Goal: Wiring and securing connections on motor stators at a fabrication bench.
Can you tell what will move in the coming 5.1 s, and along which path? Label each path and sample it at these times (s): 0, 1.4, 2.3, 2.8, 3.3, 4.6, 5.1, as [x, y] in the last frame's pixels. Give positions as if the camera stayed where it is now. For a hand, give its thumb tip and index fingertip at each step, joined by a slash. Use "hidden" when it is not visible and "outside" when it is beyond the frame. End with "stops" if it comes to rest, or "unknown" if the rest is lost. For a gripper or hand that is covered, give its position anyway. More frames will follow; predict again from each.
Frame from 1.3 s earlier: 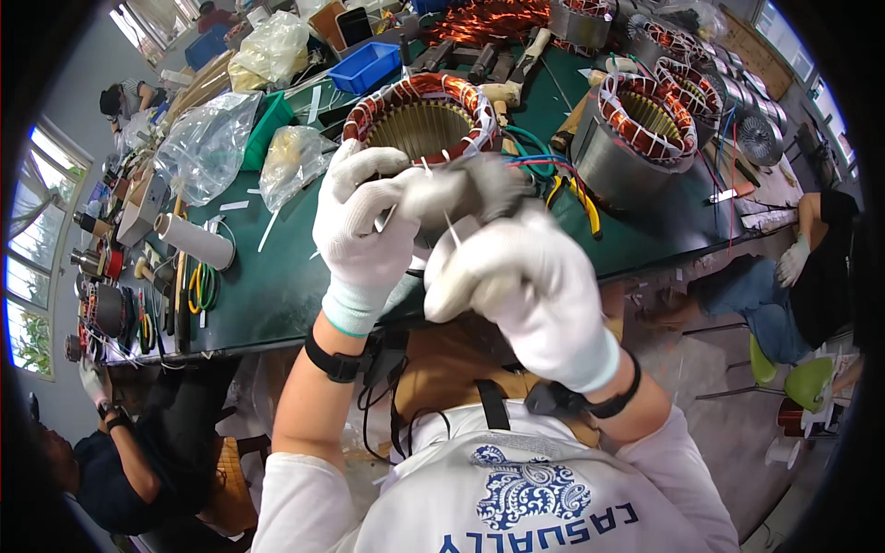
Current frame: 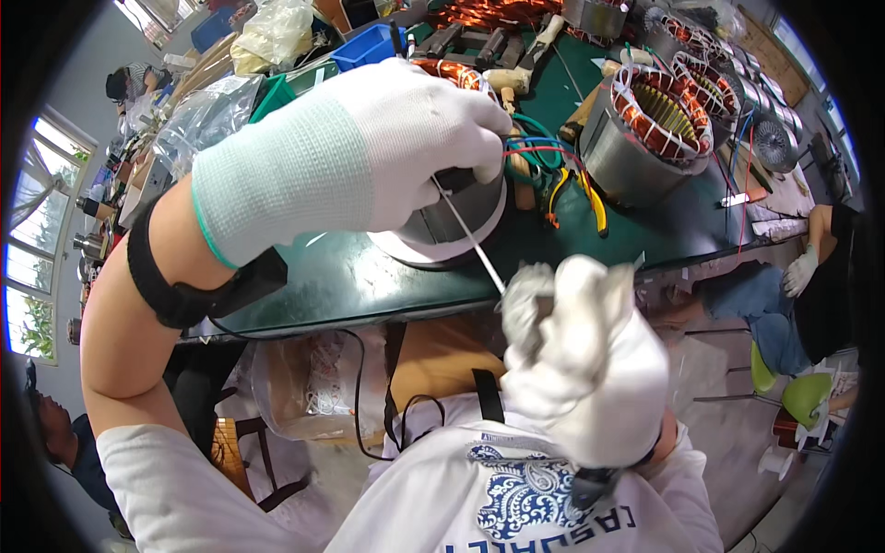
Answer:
copper-wound motor stator: [449, 138] [433, 161] [438, 148] [440, 146] [434, 132] [421, 132] [417, 127]
white lacing cord: [473, 242] [436, 200] [543, 243] [472, 246] [518, 266] [463, 195] [452, 208]
metal lacing needle: hidden [453, 209] [608, 323] [712, 325] [705, 402] hidden hidden
left hand: [421, 174]/[465, 166] [398, 187]/[394, 126] [418, 180]/[451, 167] [431, 185]/[468, 165] [422, 183]/[450, 170] [425, 207]/[408, 146] [431, 194]/[428, 162]
right hand: [620, 274]/[564, 322] [473, 239]/[442, 263] [655, 340]/[654, 305] [689, 364]/[699, 332] [694, 414]/[691, 411] [489, 259]/[481, 260] [471, 303]/[448, 296]

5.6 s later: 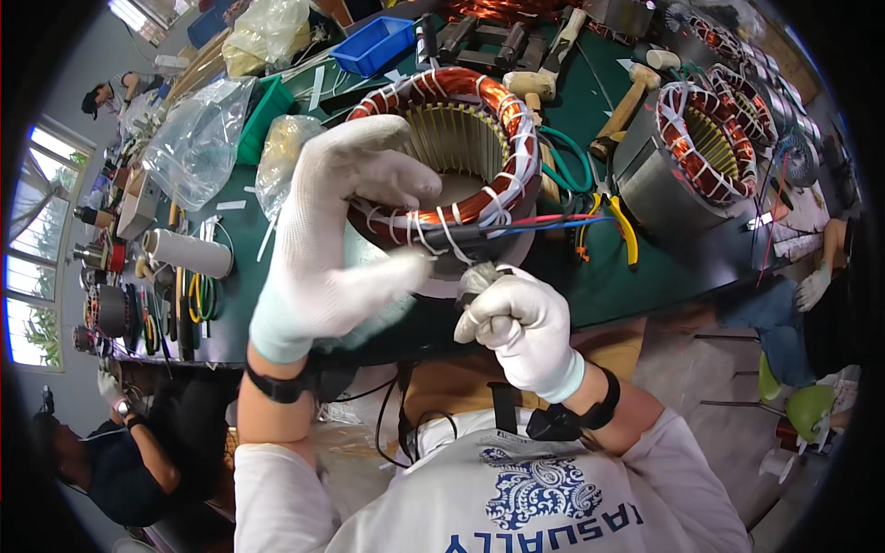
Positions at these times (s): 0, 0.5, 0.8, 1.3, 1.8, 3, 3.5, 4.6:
copper-wound motor stator: [445, 169] [448, 177] [458, 177] [486, 203] [468, 187] [492, 191] [484, 189] [452, 172]
white lacing cord: [456, 249] [483, 304] [536, 271] [506, 261] [455, 220] [531, 293] [458, 279] [480, 265]
metal lacing needle: hidden hidden hidden hidden [481, 257] hidden [498, 303] [623, 286]
left hand: [430, 264]/[387, 121] [456, 245]/[424, 205] [455, 246]/[408, 199] [457, 224]/[434, 178] [436, 155]/[449, 141] [462, 236]/[506, 226] [464, 233]/[492, 222] [441, 242]/[450, 194]
right hand: [457, 330]/[463, 333] [551, 369]/[528, 380] [673, 388]/[637, 352] [600, 333]/[570, 300] [498, 258]/[460, 270] [719, 482]/[721, 479] [506, 350]/[485, 340] [592, 322]/[561, 347]

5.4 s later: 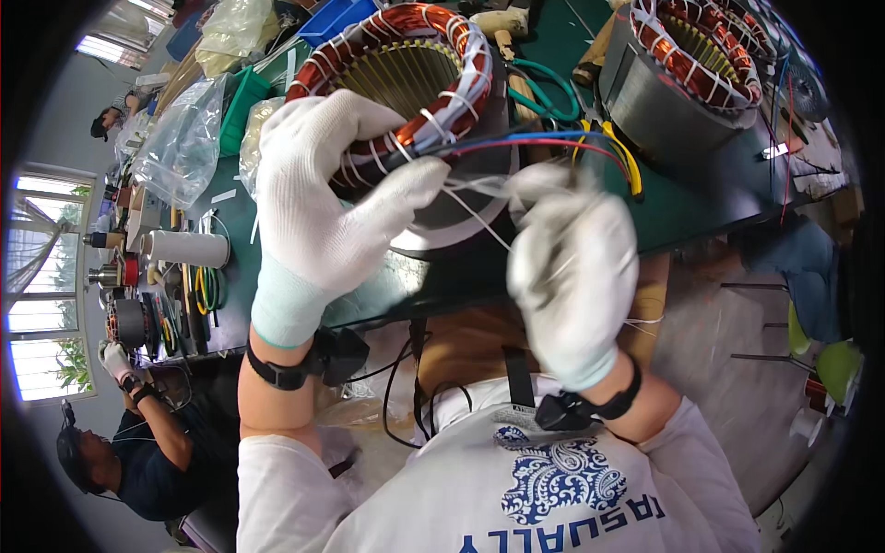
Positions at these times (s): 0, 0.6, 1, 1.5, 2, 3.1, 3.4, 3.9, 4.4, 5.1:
white lacing cord: [477, 214] [497, 250] [572, 234] [522, 224] stops
metal lacing needle: hidden hidden hidden hidden hidden [486, 149] [477, 158] [465, 170] [474, 155] [487, 134]
red, blue and black lead wires: [532, 140] [532, 140] [532, 140] [532, 140] [481, 151] [470, 149] [501, 142] [464, 145] [461, 155] [465, 138]
left hand: [433, 180]/[384, 138] [429, 167]/[387, 134] [427, 167]/[389, 135] [424, 163]/[399, 128] [435, 190]/[391, 135] [420, 177]/[384, 119] [413, 165]/[388, 112] [399, 154]/[387, 107] [421, 167]/[397, 112] [409, 172]/[417, 146]
right hand: [534, 228]/[496, 227] [596, 329]/[580, 334] [727, 334]/[722, 322] [656, 224]/[649, 189] [503, 155]/[504, 130] [477, 158]/[484, 112] [503, 163]/[498, 133] [478, 163]/[465, 131] [492, 171]/[480, 145] [506, 146]/[489, 104]

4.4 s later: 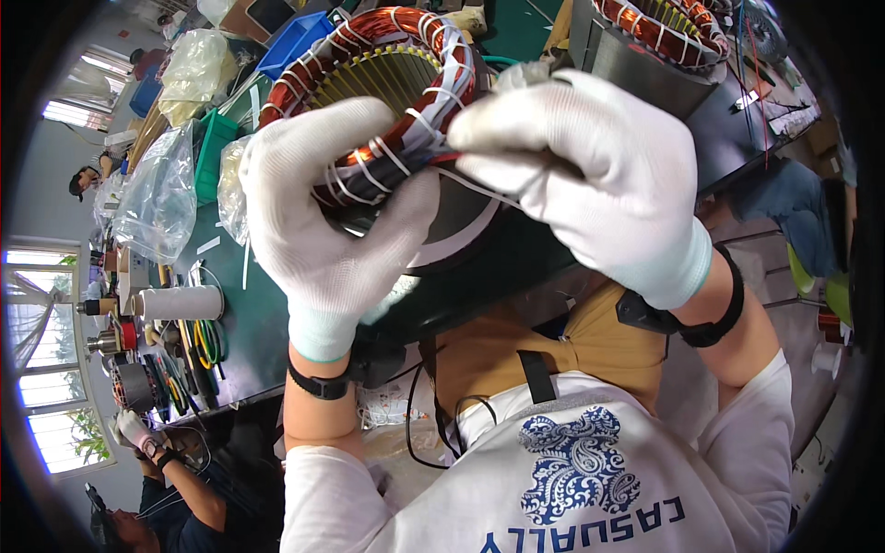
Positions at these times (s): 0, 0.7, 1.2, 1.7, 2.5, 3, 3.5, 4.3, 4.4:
copper-wound motor stator: [384, 124] [386, 123] [374, 118] [394, 129] [399, 124] [396, 138] [381, 144] [383, 120] [383, 120]
white lacing cord: [477, 188] [477, 188] [477, 188] [477, 188] [451, 158] [581, 205] [498, 244] [475, 200] [443, 186]
metal lacing needle: [465, 151] [475, 126] [439, 162] hidden hidden hidden hidden hidden hidden
red, blue and black lead wires: [449, 155] [450, 139] [431, 143] [545, 131] stops
left hand: [410, 174]/[378, 116] [398, 182]/[404, 149] [415, 168]/[376, 129] [417, 146]/[387, 127] [365, 112]/[384, 91] [413, 170]/[452, 141] [406, 174]/[438, 136] [516, 289]/[540, 256] [476, 313]/[512, 265]
right hand: [488, 164]/[471, 138] [498, 135]/[471, 95] [523, 118]/[470, 71] [741, 287]/[720, 263] [473, 178]/[468, 187] [764, 290]/[755, 261] [746, 322]/[752, 290] [658, 263]/[629, 252] [492, 218]/[459, 236]

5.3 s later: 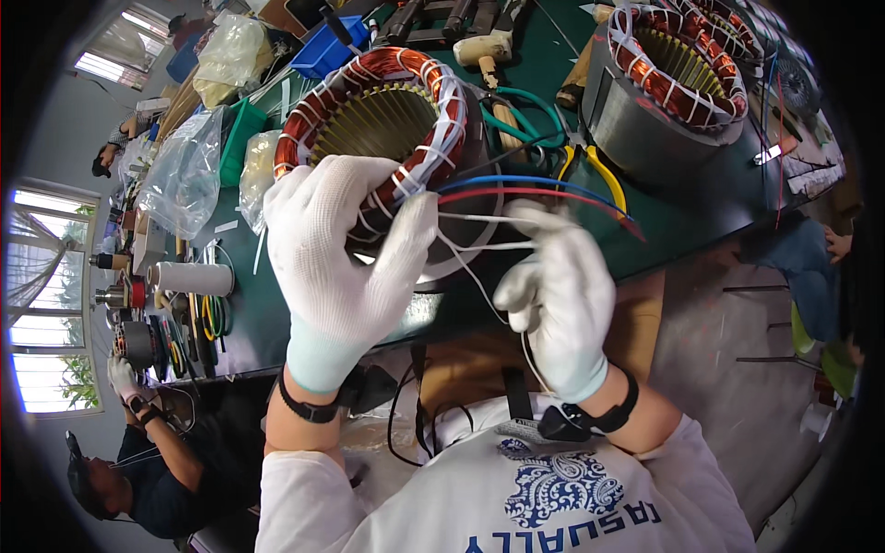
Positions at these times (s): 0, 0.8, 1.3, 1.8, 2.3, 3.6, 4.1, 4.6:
copper-wound motor stator: [387, 152] [409, 173] [391, 181] [391, 181] [391, 181] [468, 142] [392, 172] [391, 156]
white lacing cord: [470, 246] [572, 300] [479, 361] [502, 421] [483, 294] [626, 269] [531, 302] [563, 268]
left hand: [420, 211]/[391, 187] [440, 221]/[401, 187] [466, 338]/[472, 328] [387, 338]/[380, 330] [298, 376]/[323, 324] [499, 192]/[529, 163] [400, 199]/[426, 173] [402, 196]/[416, 170]
right hand: [531, 274]/[497, 266] [722, 399]/[687, 411] unknown

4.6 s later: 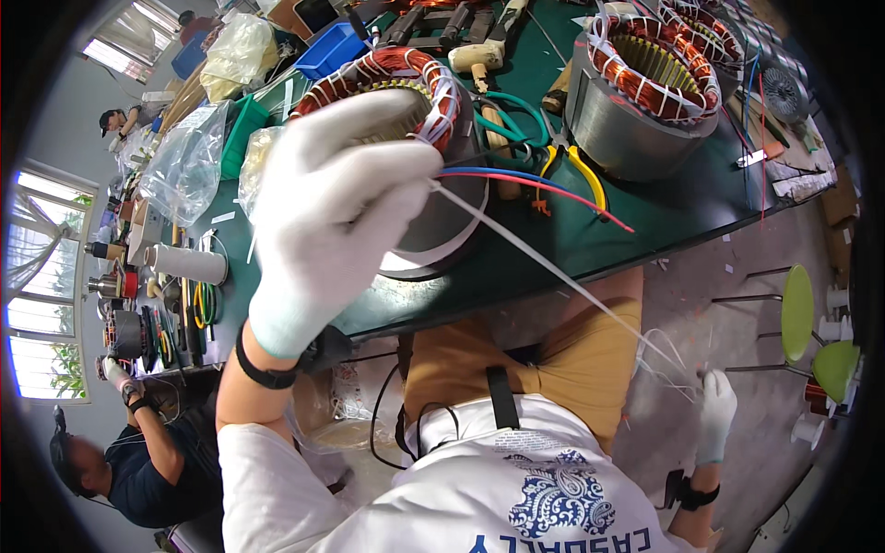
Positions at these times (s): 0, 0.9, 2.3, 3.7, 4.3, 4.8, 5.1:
copper-wound motor stator: [394, 145] [387, 138] [394, 148] [388, 162] stops
white lacing cord: [546, 263] [401, 218] [578, 278] [505, 287] [511, 290] [609, 221] [532, 248]
metal lacing needle: hidden [512, 213] [717, 350] [628, 382] [597, 369] [635, 392] hidden
red, blue and black lead wires: [526, 178] [526, 178] [526, 178] [324, 71] [224, 5] [228, 4] [330, 20]
left hand: [403, 180]/[417, 156] [395, 196]/[388, 165] [397, 185]/[381, 159] [342, 90]/[372, 62] outside unknown
right hand: [712, 376]/[707, 373] [431, 255]/[414, 281] [725, 371]/[709, 372] [615, 403]/[588, 414] [591, 395]/[571, 400] [685, 341]/[672, 338] [674, 318]/[652, 308]

